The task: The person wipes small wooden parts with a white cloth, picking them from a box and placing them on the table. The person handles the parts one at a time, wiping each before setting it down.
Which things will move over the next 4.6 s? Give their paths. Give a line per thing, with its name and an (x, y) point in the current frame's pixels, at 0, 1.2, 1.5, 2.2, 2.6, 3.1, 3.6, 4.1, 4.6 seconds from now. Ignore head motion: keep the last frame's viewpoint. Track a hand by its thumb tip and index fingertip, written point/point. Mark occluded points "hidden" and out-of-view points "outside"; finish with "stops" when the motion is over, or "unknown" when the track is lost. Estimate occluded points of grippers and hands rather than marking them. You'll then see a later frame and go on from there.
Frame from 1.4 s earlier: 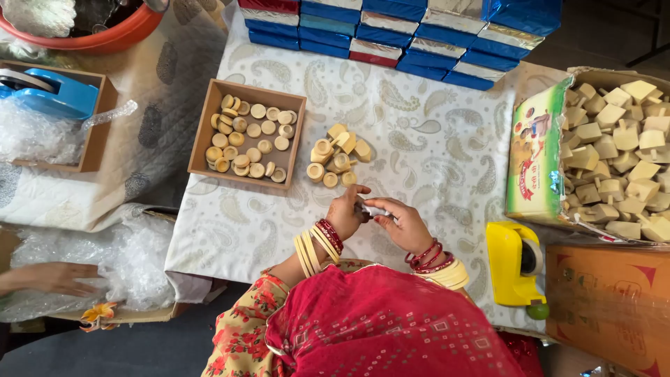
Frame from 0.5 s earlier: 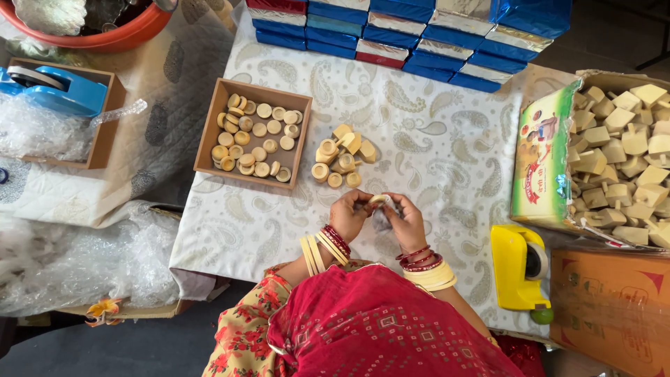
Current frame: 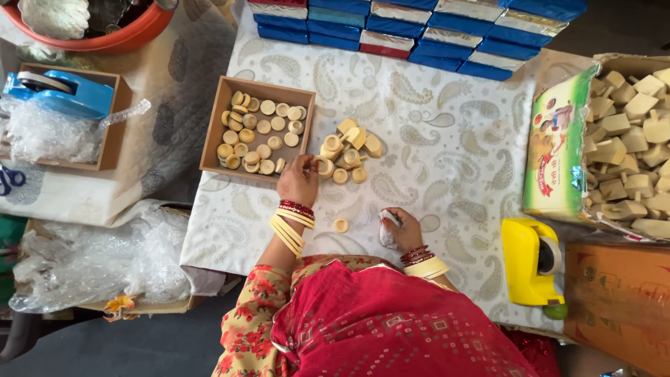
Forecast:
small white cloth: (387, 227) (387, 225) (387, 219) (389, 201) (395, 192) (392, 193) (402, 195) (410, 195) hidden
round wooden disc: (341, 225) (346, 210) (364, 193) (387, 200) (385, 195) (385, 197) (393, 196) (397, 194) hidden
left hand: (316, 164)/(311, 158) (349, 217)/(346, 205) (363, 197)/(367, 192) (382, 204)/(385, 199) (384, 204)/(385, 193) (384, 202)/(384, 197) (393, 204)/(393, 196) (396, 204)/(402, 193) (396, 205)/(396, 194)
right hand: (384, 219)/(382, 212) (385, 218)/(382, 209) (378, 206)/(376, 188) (402, 202)/(390, 187) (391, 200)/(389, 185) (397, 206)/(392, 185) (400, 203)/(400, 186) (415, 201)/(412, 183) (418, 205)/(412, 192)

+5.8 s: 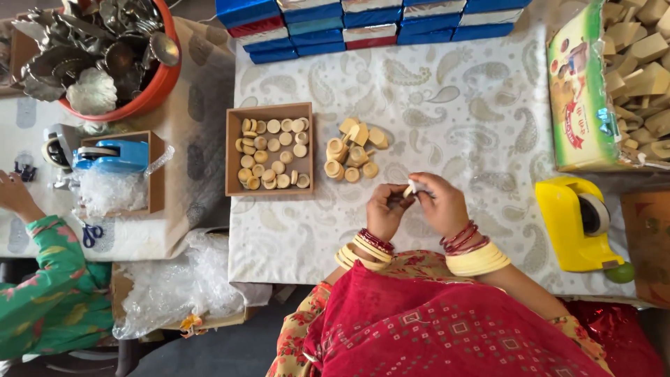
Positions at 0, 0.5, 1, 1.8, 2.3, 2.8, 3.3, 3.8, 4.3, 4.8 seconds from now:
small white cloth: (416, 186) (430, 200) (430, 203) (428, 203) (533, 131) hidden hidden hidden hidden hidden
left hand: (407, 198)/(404, 186) (348, 159)/(344, 148) (327, 136)/(321, 127) unknown
right hand: (418, 193)/(411, 175) (427, 198)/(425, 188) (428, 200)/(424, 190) (422, 200)/(420, 189) (531, 130)/(533, 123) (653, 52)/(664, 35) (625, 62)/(628, 7) (643, 60)/(657, 26) (621, 47)/(647, 2) (647, 43)/outside

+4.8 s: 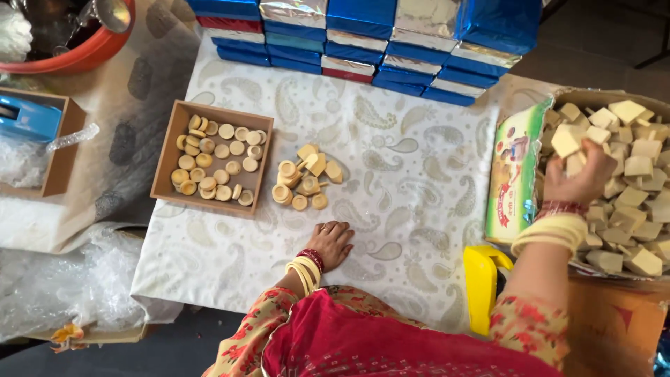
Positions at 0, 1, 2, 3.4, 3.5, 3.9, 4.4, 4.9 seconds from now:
small white cloth: hidden hidden hidden (458, 247) (449, 254) (441, 262) (438, 263) (444, 259)
wooden spinning top with peg: hidden hidden (500, 178) (415, 244) (415, 246) (417, 245) (419, 245) (423, 262)
wooden spinning top with peg: (566, 139) (415, 216) stops
pale wooden spinning top: (575, 164) (417, 240) (417, 240) hidden hidden hidden hidden hidden
wooden spinning top with peg: hidden hidden (508, 196) hidden hidden (452, 219) stops
left hand: (349, 247)/(351, 231) (347, 246)/(349, 231) (350, 243)/(352, 230) (410, 234)/(418, 237) (410, 233)/(417, 234) (424, 242)/(428, 232) (419, 239)/(424, 230) (425, 254)/(431, 241)
right hand: (556, 163)/(575, 152) (534, 174)/(546, 159) (491, 189)/(517, 180) (454, 258)/(465, 232) (456, 262)/(465, 245) (435, 264)/(436, 253) (445, 262)/(446, 252) (442, 262)/(448, 252)

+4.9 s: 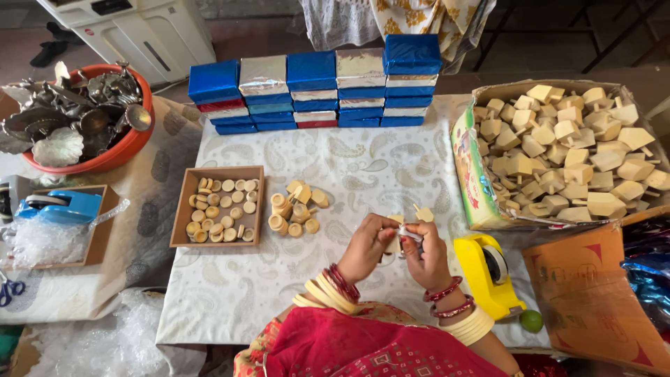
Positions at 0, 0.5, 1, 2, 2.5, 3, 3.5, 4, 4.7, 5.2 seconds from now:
small white cloth: (408, 234) (422, 221) (407, 233) (415, 225) (416, 223) (411, 228) (405, 223) (405, 223) (405, 222) (399, 229)
wooden spinning top with peg: (393, 241) (398, 231) (390, 245) (390, 233) (393, 234) (389, 234) (386, 236) (387, 239) (390, 228) (382, 225)
left hand: (392, 233)/(395, 222) (402, 242)/(395, 220) (403, 250)/(392, 233) (397, 243)/(385, 220) (399, 246)/(386, 220) (398, 246)/(393, 225) (400, 249)/(387, 222) (398, 250)/(387, 223) (387, 235)/(385, 220) (366, 223)/(380, 216)
right hand: (407, 236)/(411, 227) (419, 227)/(420, 221) (402, 237)/(401, 229) (409, 229)/(409, 221) (412, 228)/(412, 219) (406, 230)/(407, 221) (402, 227)/(400, 219) (400, 230)/(398, 222) (408, 226)/(409, 213) (398, 238)/(396, 230)

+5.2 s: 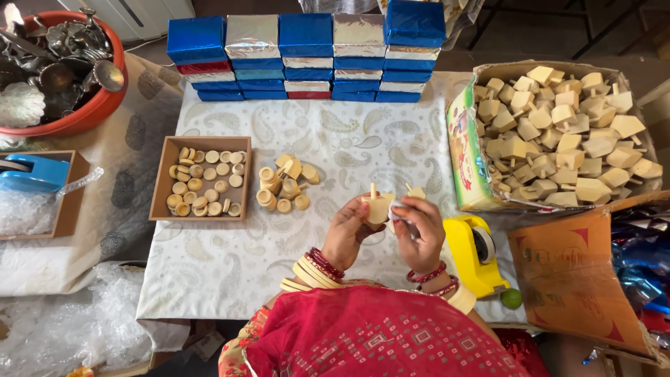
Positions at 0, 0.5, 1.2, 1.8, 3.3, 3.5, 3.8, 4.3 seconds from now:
small white cloth: (396, 210) (383, 210) (372, 224) (378, 216) (372, 214) (363, 219) (359, 224) (395, 229)
wooden spinning top with peg: (377, 206) (369, 208) (359, 206) (363, 208) (362, 216) (356, 217) (354, 203) (372, 206)
left hand: (361, 204)/(375, 197) (359, 202)/(373, 190) (352, 197)/(362, 185) (356, 201)/(362, 192) (344, 198)/(368, 200) (341, 199)/(364, 199) (336, 198)/(351, 196) (371, 218)/(364, 192)
right hand: (394, 220)/(392, 212) (383, 220)/(383, 212) (374, 225)/(375, 218) (376, 223)/(376, 216) (371, 227)/(370, 223) (370, 228)/(366, 223) (364, 234)/(359, 229) (395, 207)/(389, 198)

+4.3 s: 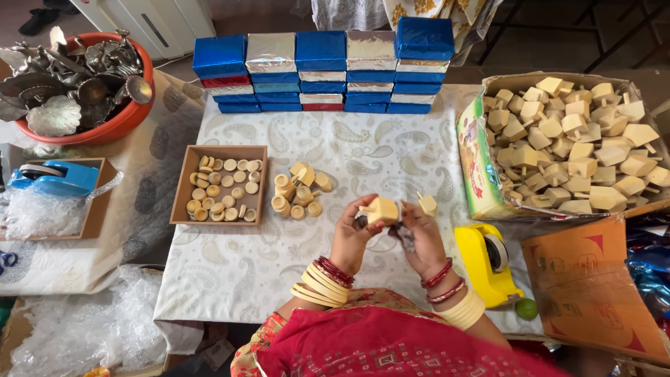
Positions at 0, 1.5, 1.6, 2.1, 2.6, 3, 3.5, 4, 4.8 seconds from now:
small white cloth: (405, 236) (398, 232) (391, 237) (379, 241) (388, 247) (387, 253) (388, 255) (390, 255) (411, 222)
wooden spinning top with peg: (382, 212) (371, 216) (369, 217) (352, 212) (333, 197) (313, 158) (306, 161) (300, 165) (300, 165)
wooden spinning top with peg: (397, 207) (397, 207) (397, 207) (397, 207) (397, 207) (397, 207) (397, 207) (397, 207) (382, 219)
left hand: (381, 223)/(375, 198) (370, 215)/(370, 206) (371, 217)/(370, 209) (356, 214)/(349, 207) (339, 205)/(328, 189) (313, 169)/(309, 150) (297, 169)/(290, 155) (385, 215)/(391, 196) (382, 229)/(379, 218)
right hand: (405, 214)/(400, 205) (391, 231)/(388, 218) (384, 232)/(384, 215) (379, 243)/(372, 235) (380, 251)/(379, 247) (379, 255)/(378, 251) (383, 258)/(380, 253) (382, 258)/(380, 253) (403, 228)/(402, 218)

